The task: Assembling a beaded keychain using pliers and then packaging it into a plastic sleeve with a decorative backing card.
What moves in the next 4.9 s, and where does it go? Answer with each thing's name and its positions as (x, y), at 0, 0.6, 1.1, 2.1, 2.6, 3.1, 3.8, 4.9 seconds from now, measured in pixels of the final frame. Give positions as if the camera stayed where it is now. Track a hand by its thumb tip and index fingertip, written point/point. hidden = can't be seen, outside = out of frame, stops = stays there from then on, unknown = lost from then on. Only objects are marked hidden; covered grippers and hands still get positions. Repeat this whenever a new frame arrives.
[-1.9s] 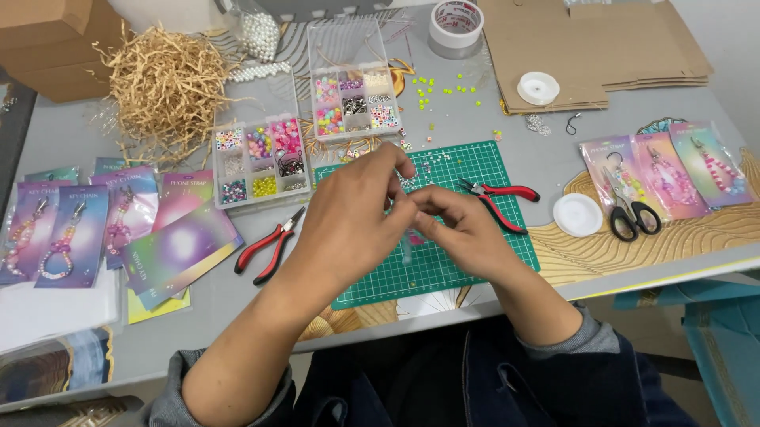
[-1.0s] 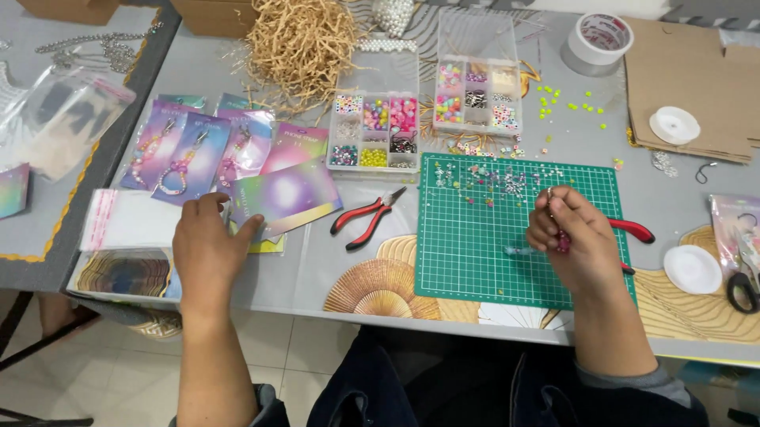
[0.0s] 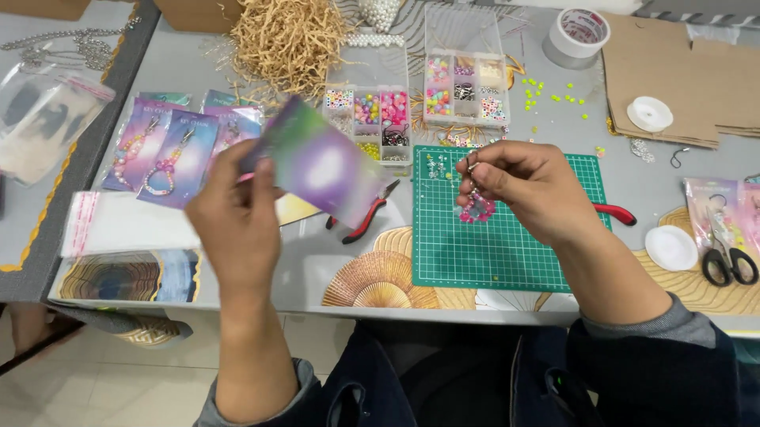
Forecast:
pink and blue beaded keychain: (476, 204) (448, 219) (482, 216) (493, 218) (484, 204) (475, 209) (473, 204) (478, 210)
purple gradient backing card: (318, 163) (453, 221) (487, 216) (488, 187) (491, 177) (494, 163) (501, 149) (500, 152)
left hand: (260, 159)/(258, 143) (411, 175)/(421, 163) (455, 174)/(461, 159) (461, 192)/(469, 169) (463, 190)/(467, 171) (461, 184)/(463, 167) (467, 174)/(475, 159) (465, 176)/(473, 160)
right hand: (475, 169)/(463, 169) (454, 179)/(448, 173) (489, 174)/(479, 172) (477, 186)/(483, 174) (477, 182)/(484, 180) (478, 182)/(485, 178) (474, 181)/(478, 177) (476, 183)/(479, 177)

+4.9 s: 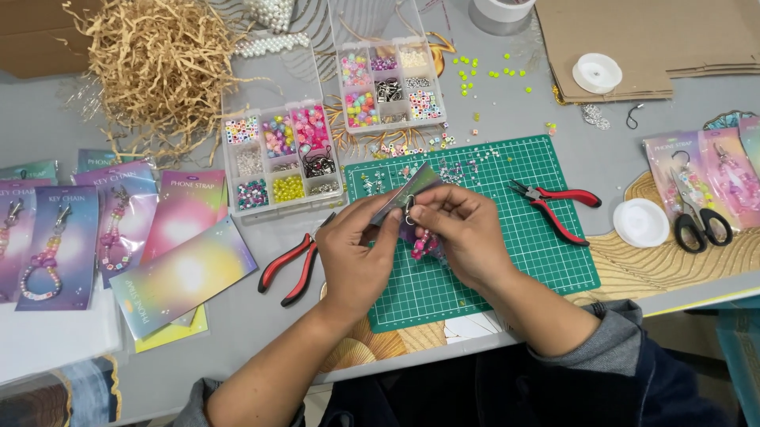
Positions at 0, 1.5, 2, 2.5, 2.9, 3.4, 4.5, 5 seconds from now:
pink and blue beaded keychain: (422, 240) (407, 244) (408, 249) (408, 253) (408, 251) (408, 251) (488, 259) (516, 253)
purple gradient backing card: (411, 211) (400, 229) (403, 237) (408, 238) (411, 242) (409, 240) (492, 247) (526, 248)
left hand: (394, 211)/(398, 192) (386, 198)/(374, 173) (391, 209)/(381, 174) (400, 239)/(404, 175) (381, 239)/(380, 215) (392, 258)/(372, 210) (452, 325)/(433, 275) (454, 296)/(459, 294)
right hand: (413, 209)/(415, 199) (438, 235)/(438, 213) (429, 265)/(432, 252) (430, 273)/(423, 265) (484, 245)/(479, 235) (411, 191)/(408, 176) (536, 208)/(531, 203) (588, 234)/(590, 222)

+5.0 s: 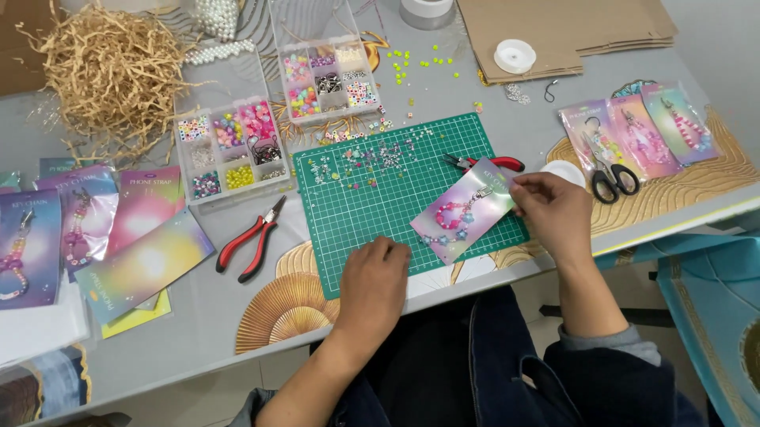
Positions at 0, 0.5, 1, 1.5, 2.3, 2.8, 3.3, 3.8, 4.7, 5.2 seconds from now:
pink and blue beaded keychain: (455, 216) (417, 228) (413, 231) (413, 230) (383, 232) stops
purple gradient backing card: (464, 211) (427, 231) (420, 232) (418, 232) (393, 233) stops
clear plastic sleeve: hidden hidden hidden hidden hidden hidden outside (32, 340) (348, 224) (356, 214)
left hand: (400, 259)/(405, 257) (379, 243)/(377, 237) (398, 258)/(394, 242) (397, 261)/(410, 243) (283, 283)/(271, 258) (198, 314)/(195, 295) (70, 343)/(68, 340) outside/(17, 370) (258, 234)/(241, 232) outside
right hand: (515, 192)/(516, 181) (478, 236)/(476, 217) (458, 244)/(438, 229) (446, 249)/(424, 242) (443, 232)/(430, 217) (425, 232)/(415, 214) (321, 324)/(305, 318) (332, 302)/(318, 294) (389, 232)/(401, 222) (392, 204)/(394, 200)

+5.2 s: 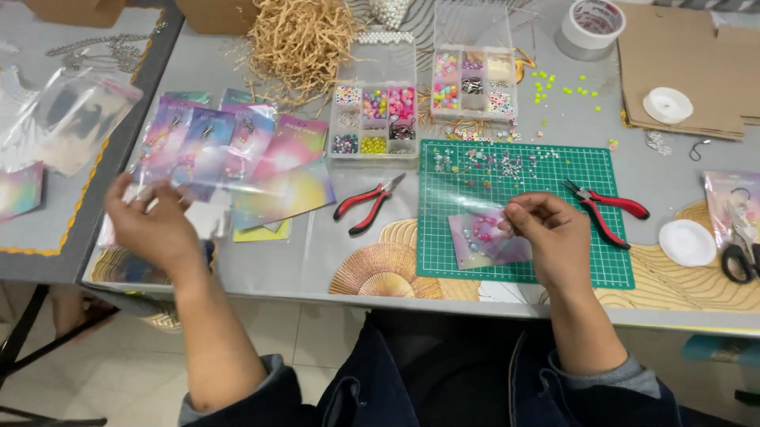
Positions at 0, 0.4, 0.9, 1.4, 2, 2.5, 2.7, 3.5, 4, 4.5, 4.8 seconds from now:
pink and blue beaded keychain: (487, 234) (487, 234) (487, 234) (487, 234) (490, 233) (489, 231) (510, 236) (596, 271) (591, 273) (548, 294) (534, 299)
purple gradient backing card: (494, 238) (494, 238) (494, 238) (494, 238) (503, 235) (502, 233) (524, 239) (614, 281) (608, 284) (564, 301) (551, 307)
clear plastic sleeve: (469, 208) (481, 203) (488, 201) (505, 220) (501, 227) (435, 226) (448, 229) (440, 259) (477, 227) (467, 218) (469, 218)
clear plastic sleeve: (202, 178) (318, 194) stops
left hand: (159, 189)/(130, 177) (321, 194)/(288, 159) (446, 213)/(430, 179) (527, 248)/(520, 169) (474, 212)/(490, 159) (459, 201)/(468, 194) (474, 198)/(479, 194) (529, 300)/(506, 248) (490, 269)/(506, 281) (483, 256)/(483, 234) (487, 260)/(496, 236)
right hand: (508, 208)/(511, 205) (520, 205)/(524, 199) (539, 234)/(547, 199) (519, 235)/(511, 220) (569, 218)/(573, 201) (559, 242)/(560, 227) (582, 253)/(581, 237) (670, 309)/(676, 297) (668, 311)/(673, 299) (627, 324)/(626, 310) (615, 327)/(613, 312)

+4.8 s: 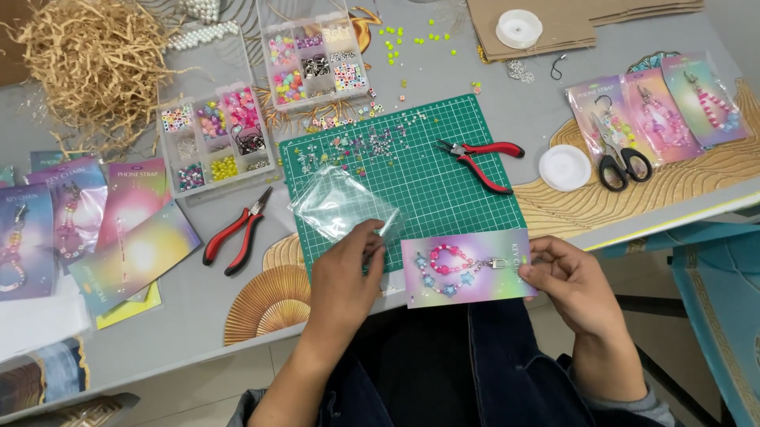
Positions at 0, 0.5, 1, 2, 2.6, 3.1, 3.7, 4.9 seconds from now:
pink and blue beaded keychain: (450, 264) (445, 267) (445, 257) (438, 242) (425, 238) (422, 233) (406, 225) (410, 221)
purple gradient backing card: (467, 268) (459, 271) (459, 260) (453, 249) (438, 245) (434, 241) (427, 235) (428, 228)
clear plastic sleeve: (348, 215) (347, 215) (349, 215) (346, 219) (349, 229) (341, 224) (350, 223) (370, 220)
left hand: (380, 251)/(381, 224) (388, 250)/(392, 230) (394, 253)/(399, 232) (387, 274)/(393, 234) (391, 268)/(407, 232) (395, 247)/(404, 243) (408, 248)/(416, 214) (433, 258)/(443, 213)
right hand: (523, 272)/(519, 256) (512, 275)/(507, 258) (511, 270)/(507, 252) (500, 264)/(500, 247) (485, 260)/(488, 242) (487, 260)/(487, 237) (481, 254)/(480, 230) (482, 243)/(481, 217)

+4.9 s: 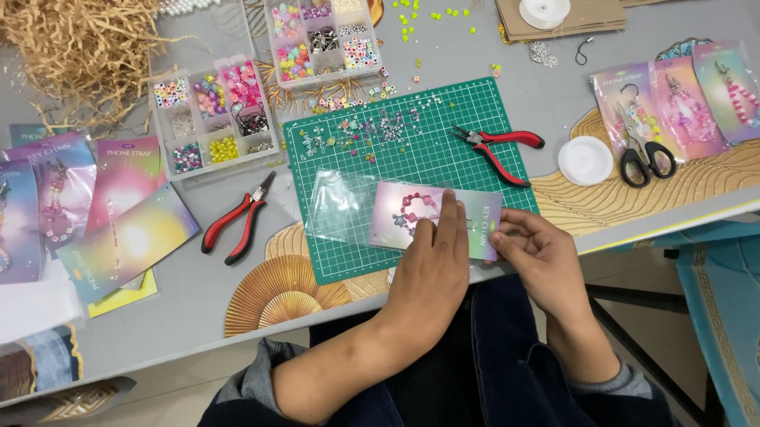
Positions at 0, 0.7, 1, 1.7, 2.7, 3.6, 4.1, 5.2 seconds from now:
pink and blue beaded keychain: (418, 212) (413, 205) (398, 192) (394, 194) (381, 200) (382, 199) (382, 197) (375, 198)
purple gradient backing card: (436, 221) (429, 217) (412, 200) (409, 196) (397, 203) (386, 191) (387, 188) (375, 192)
clear plastic sleeve: (378, 212) (400, 213) (393, 202) (405, 197) (397, 203) (385, 186) (387, 183) (375, 192)
left hand: (443, 254)/(456, 207) (439, 253)/(461, 187) (449, 236)/(467, 172) (454, 227)/(468, 182) (477, 236)/(472, 176) (360, 128)/(356, 120) (352, 130)/(346, 114) (374, 154)/(345, 140)
right hand: (493, 238)/(493, 211) (493, 229)/(494, 202) (480, 212)/(479, 176) (476, 205)/(468, 165) (455, 212)/(455, 174) (395, 112)/(391, 112) (403, 119)/(401, 109) (372, 162)/(376, 158)

